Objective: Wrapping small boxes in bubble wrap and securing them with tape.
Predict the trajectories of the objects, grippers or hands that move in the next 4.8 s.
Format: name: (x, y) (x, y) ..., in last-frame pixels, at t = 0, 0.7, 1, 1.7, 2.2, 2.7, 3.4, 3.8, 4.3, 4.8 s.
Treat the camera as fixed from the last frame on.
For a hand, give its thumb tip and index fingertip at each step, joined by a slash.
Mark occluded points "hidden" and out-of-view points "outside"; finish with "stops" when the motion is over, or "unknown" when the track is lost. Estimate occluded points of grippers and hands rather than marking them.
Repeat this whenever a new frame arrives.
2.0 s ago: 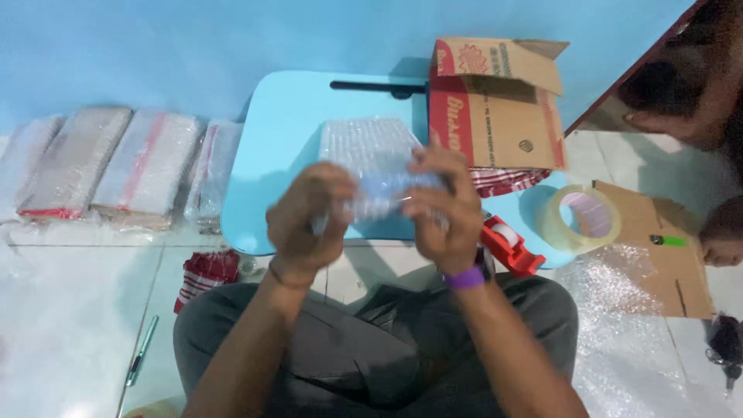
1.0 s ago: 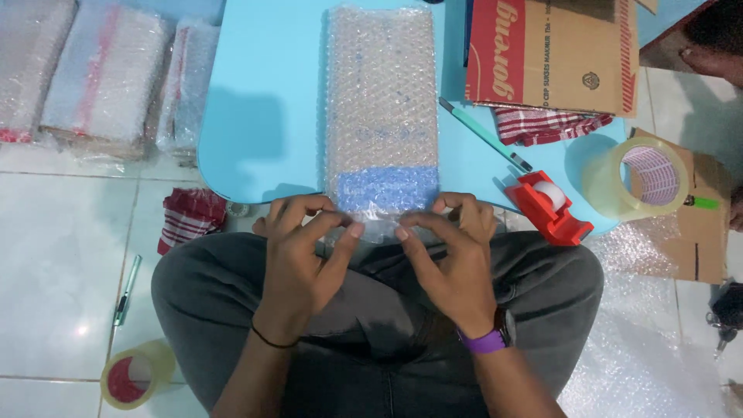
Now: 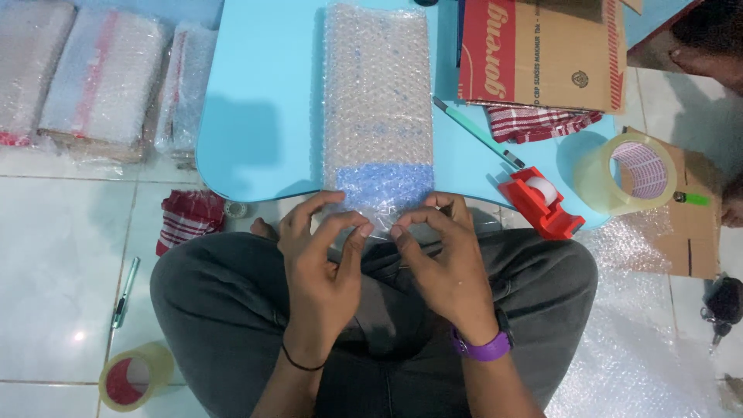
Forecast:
bubble-wrapped flat box: (377, 116) (372, 126) (371, 126) (376, 129) (376, 135) (382, 146) (382, 144) (381, 146) (381, 143) (380, 136)
left hand: (362, 220)/(367, 223) (367, 244)/(373, 247) (365, 256)/(368, 263) (358, 245)/(386, 224) (356, 246)/(388, 224) (397, 299)/(387, 321) (403, 304)/(403, 316) (401, 308)/(399, 321) (401, 315)/(370, 300) (353, 267)/(364, 249)
right hand: (396, 231)/(397, 227) (389, 246)/(398, 218) (378, 259)/(379, 235) (414, 302)/(418, 292) (422, 317)/(412, 309) (427, 319)/(413, 311) (414, 298)/(412, 309) (426, 294)/(418, 309) (423, 246)/(429, 244) (408, 232)/(415, 229)

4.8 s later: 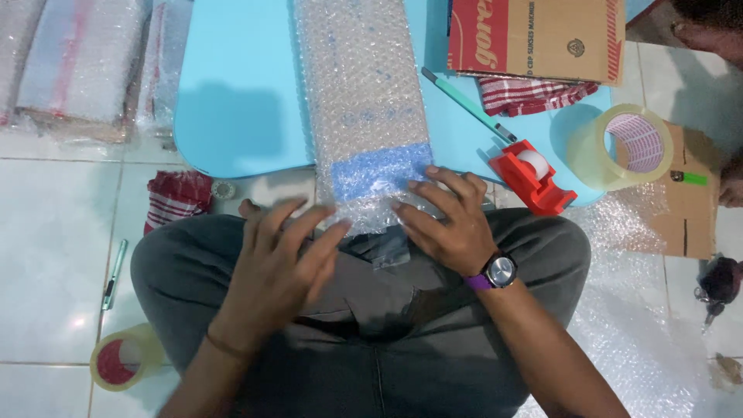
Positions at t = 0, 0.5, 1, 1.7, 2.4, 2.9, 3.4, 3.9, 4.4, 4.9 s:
bubble-wrapped flat box: (365, 110) (362, 107) (362, 100) (362, 98) (362, 92) stops
left hand: (338, 246)/(347, 227) (355, 215)/(362, 209) (359, 201)/(358, 195) (353, 194)/(348, 192) (347, 182)/(331, 203) (337, 175)/(327, 192) (341, 175)/(328, 190) (333, 172)/(326, 185) (327, 170)/(323, 182) (348, 178)/(352, 150)
right hand: (396, 212)/(401, 207) (394, 204)/(393, 207) (395, 199)/(396, 196) (415, 196)/(416, 190) (412, 174)/(425, 191) (423, 177)/(414, 177) (370, 190)/(390, 181) (377, 151)/(382, 151) (375, 151)/(381, 151) (377, 132)/(408, 126)

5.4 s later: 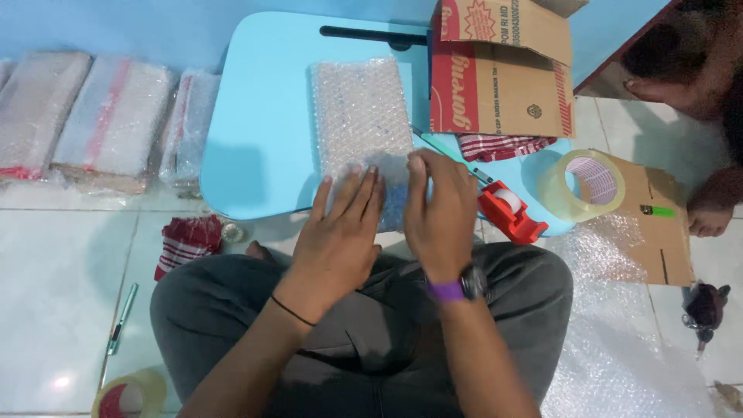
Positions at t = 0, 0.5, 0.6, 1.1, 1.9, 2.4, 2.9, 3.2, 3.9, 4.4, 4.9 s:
bubble-wrapped flat box: (363, 142) (367, 142) (368, 141) (352, 130) (330, 157) (321, 157) (321, 156) (330, 154) stops
left hand: (374, 249)/(382, 179) (337, 240)/(353, 174) (331, 245)/(337, 163) (222, 115)/(229, 133) (307, 149)/(288, 117) (272, 138)/(253, 108) (267, 140)/(226, 112) (304, 153)/(286, 116) (248, 204)/(225, 191) (246, 202)/(230, 191) (305, 138)/(279, 106)
right hand: (416, 168)/(410, 159) (371, 221)/(355, 190) (372, 214)/(353, 186) (445, 166)/(459, 130) (357, 144)/(375, 113) (363, 146)/(374, 113) (360, 151)/(362, 119) (381, 139)/(375, 126) (442, 189)/(455, 157) (434, 187)/(454, 164) (372, 150)/(388, 117)

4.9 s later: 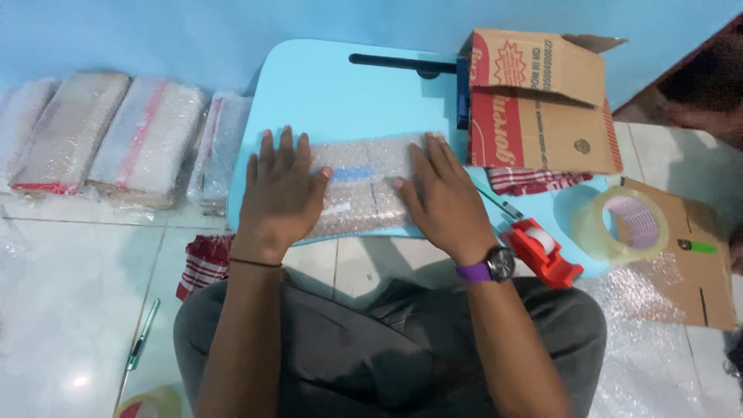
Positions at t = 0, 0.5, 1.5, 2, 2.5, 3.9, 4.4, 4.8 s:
bubble-wrapped flat box: (354, 186) (360, 184) (357, 180) (364, 191) (364, 192) (430, 143) (470, 238) (375, 193)
left hand: (329, 171)/(304, 138) (346, 192)/(330, 150) (314, 193)/(302, 177) (354, 210)/(337, 170) (334, 195)/(319, 184) (343, 226)/(341, 183) (328, 239)/(347, 197) (303, 190)/(331, 177)
right hand: (396, 184)/(412, 150) (403, 186)/(411, 154) (384, 210)/(401, 177) (394, 209)/(401, 173) (403, 201)/(408, 181) (442, 211)/(453, 182) (458, 207)/(461, 179) (451, 193)/(437, 169)

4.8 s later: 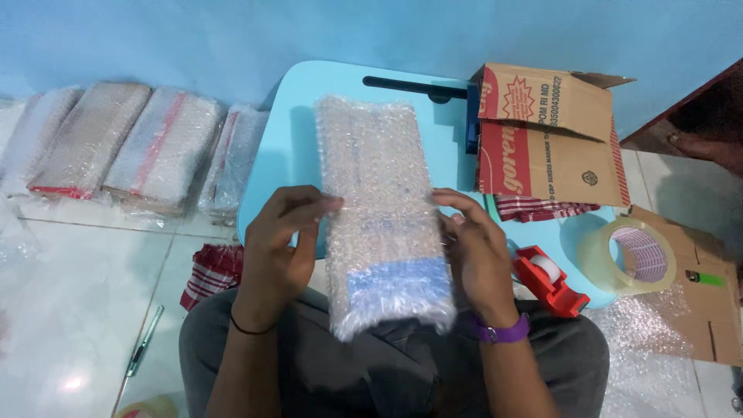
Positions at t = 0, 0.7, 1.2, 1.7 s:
left hand: (314, 210)/(342, 199) (362, 238)/(364, 207) (258, 191)/(257, 166) (244, 189)/(243, 175)
right hand: (458, 217)/(444, 193) (399, 244)/(406, 202) stops

